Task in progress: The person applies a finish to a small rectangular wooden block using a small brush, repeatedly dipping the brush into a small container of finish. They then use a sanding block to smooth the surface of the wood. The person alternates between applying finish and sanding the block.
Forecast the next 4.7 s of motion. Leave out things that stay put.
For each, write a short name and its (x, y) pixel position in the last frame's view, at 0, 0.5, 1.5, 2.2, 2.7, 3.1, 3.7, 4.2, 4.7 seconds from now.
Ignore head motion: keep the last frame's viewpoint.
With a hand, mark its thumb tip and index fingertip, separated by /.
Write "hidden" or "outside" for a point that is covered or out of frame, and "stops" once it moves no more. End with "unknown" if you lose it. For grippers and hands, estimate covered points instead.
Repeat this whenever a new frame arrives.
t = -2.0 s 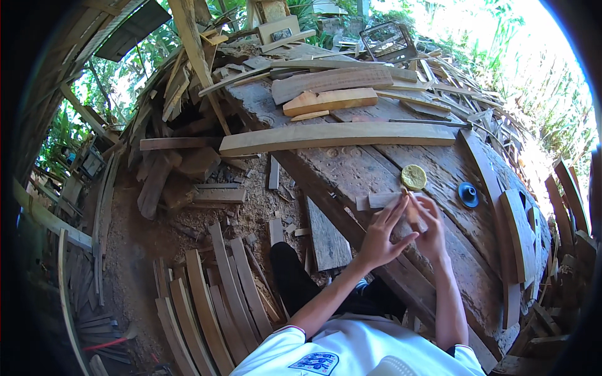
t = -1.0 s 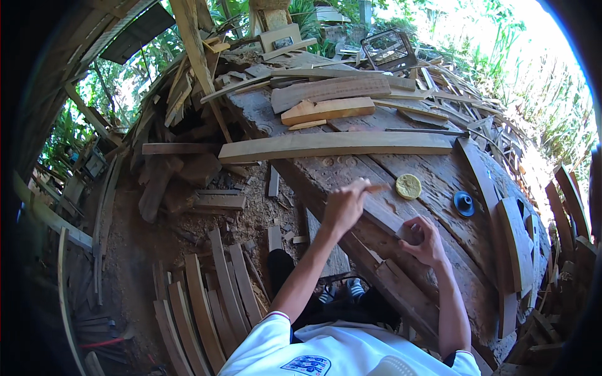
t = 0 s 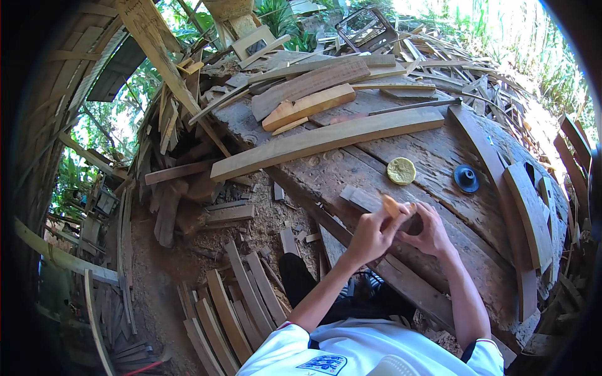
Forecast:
paintbrush with orange wooden handle: (392, 208) (398, 223) (360, 179) (358, 183) (387, 200) (398, 209) (398, 203) (396, 205) (390, 201)
small rectangular wooden block: (370, 204) (363, 199) (382, 210) (381, 209) (369, 201) stops
left hand: (402, 216)/(403, 210) (399, 214)/(405, 205) (368, 184)/(370, 177) (361, 182)/(361, 175) (391, 208)/(393, 202) (403, 211)/(404, 203) (402, 210)/(405, 201) (397, 214)/(400, 203) (393, 211)/(397, 199)

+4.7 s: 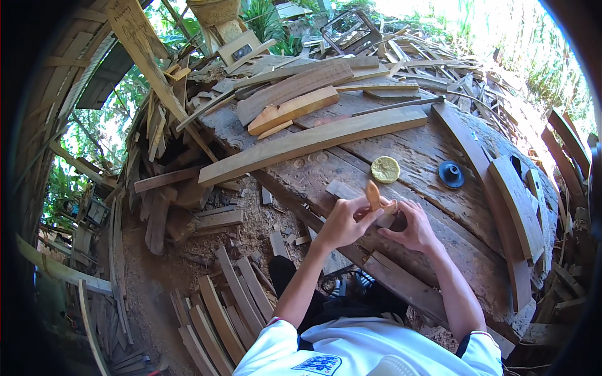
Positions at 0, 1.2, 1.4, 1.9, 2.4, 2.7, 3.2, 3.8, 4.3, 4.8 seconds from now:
paintbrush with orange wooden handle: (375, 199) (381, 199) (350, 181) (351, 179) (367, 185) (367, 193) (358, 180) (370, 177) (346, 169) (345, 172)
small rectangular wooden block: (354, 197) (358, 197) (368, 206) (369, 206) (374, 210) (372, 208) (368, 205) (374, 208) (369, 204) (368, 204)
left hand: (379, 209)/(383, 197) (383, 210)/(386, 199) (354, 183)/(355, 173) (357, 181)/(359, 171) (371, 196)/(372, 186) (367, 193)/(372, 181) (364, 183)/(366, 173) (375, 188)/(373, 183) (352, 181)/(349, 177) (347, 179)/(347, 171)

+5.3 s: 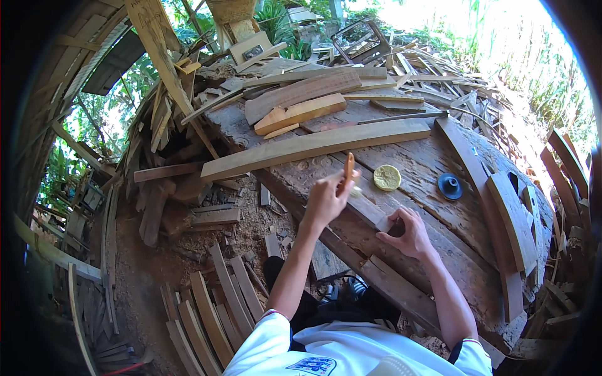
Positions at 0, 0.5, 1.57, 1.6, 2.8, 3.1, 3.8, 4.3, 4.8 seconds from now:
paintbrush with orange wooden handle: (348, 175) (352, 184) (350, 178) (349, 179) (367, 203) (351, 174) (363, 191) (369, 196) (380, 188)
left hand: (352, 180)/(355, 172) (358, 191)/(359, 181) (358, 190)/(359, 178) (352, 185)/(354, 174) (374, 203)/(377, 191) (357, 184)/(354, 176) (369, 193)/(369, 185) (377, 197)/(376, 189) (383, 198)/(381, 193)

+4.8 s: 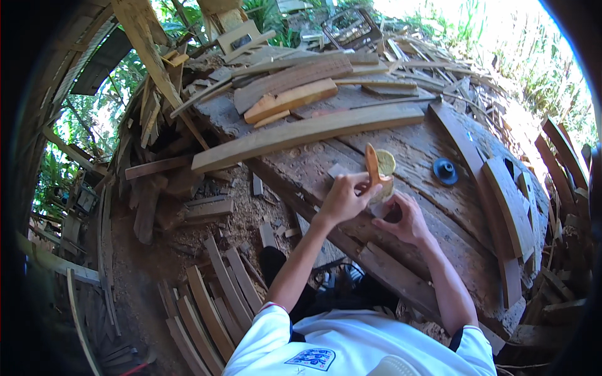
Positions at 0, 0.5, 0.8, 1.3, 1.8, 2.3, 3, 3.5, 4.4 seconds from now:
paintbrush with orange wooden handle: (374, 174) (315, 148) (317, 153) (326, 158) stops
small rectangular wooden block: (365, 194) (361, 183) (373, 186) (375, 189) (378, 201) (374, 203) (370, 204) (368, 200) (373, 200)
blue round sanding disc: (445, 171) (445, 171) (445, 171) (445, 171) (445, 171) (437, 165) (382, 187) (392, 184) (396, 184)
left hand: (378, 184)/(376, 179) (322, 147)/(315, 147) (331, 156)/(312, 163) (371, 199)/(365, 174) (370, 205)/(365, 188) (371, 217)/(361, 196) (375, 216)/(368, 198) (372, 210)/(363, 193) (373, 212)/(365, 194)
right hand: (374, 224)/(390, 209) (386, 209)/(394, 192) (398, 203)/(402, 184) (395, 207)/(400, 187) (392, 195)/(400, 182) (438, 166)/(441, 156) (377, 204)/(375, 195) (385, 189)/(387, 177) (387, 191)/(389, 179)

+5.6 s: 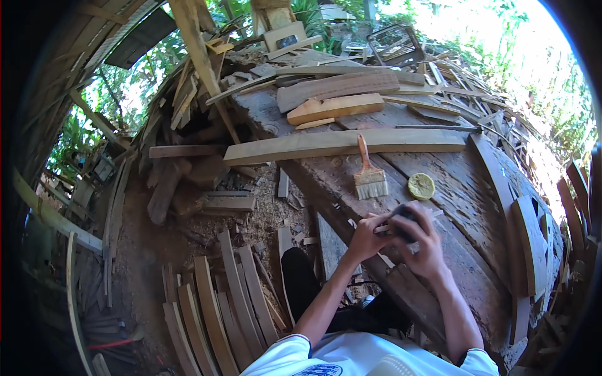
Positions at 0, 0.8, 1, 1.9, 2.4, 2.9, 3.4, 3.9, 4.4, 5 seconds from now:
small rectangular wooden block: (391, 226) (384, 224) (391, 225) (405, 217) (392, 228) (395, 224) (400, 218) (387, 223) (403, 220) (417, 213)
blue round sanding disc: (404, 224) (399, 224) (398, 222) (437, 205) (412, 216) (421, 212) (433, 207) (410, 215) (437, 204) (402, 214)
right hand: (399, 240)/(398, 221) (397, 238)/(395, 218) (393, 240)/(389, 221) (426, 214)/(430, 196) (408, 231)/(406, 213) (418, 228)/(417, 208) (428, 215)/(430, 200) (411, 228)/(410, 210) (427, 216)/(431, 197) (393, 240)/(389, 220)

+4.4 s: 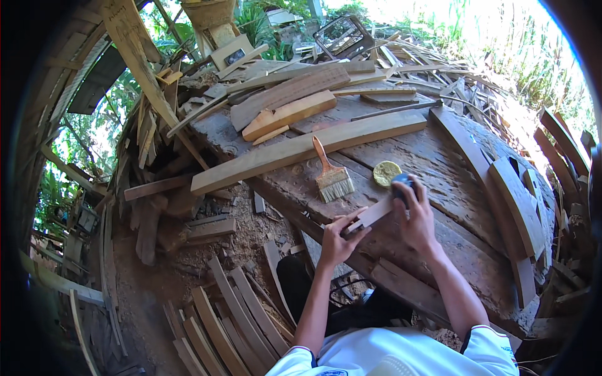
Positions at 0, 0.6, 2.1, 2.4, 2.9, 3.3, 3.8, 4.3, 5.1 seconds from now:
small rectangular wooden block: (373, 213) (387, 202) (366, 212) (371, 211) (374, 212) (375, 215) (362, 223) (358, 226) (368, 217)
blue round sanding disc: (404, 190) (366, 210) (389, 200) (401, 192) (408, 192) (403, 194) (382, 210) (380, 206) (397, 195)
right hand: (397, 203)/(397, 184) (367, 236)/(356, 218) (385, 218)/(381, 201) (395, 204)/(394, 187) (397, 204)/(399, 188) (395, 207)/(396, 186) (374, 228)/(371, 209) (377, 221)/(371, 206) (389, 212)/(386, 193)

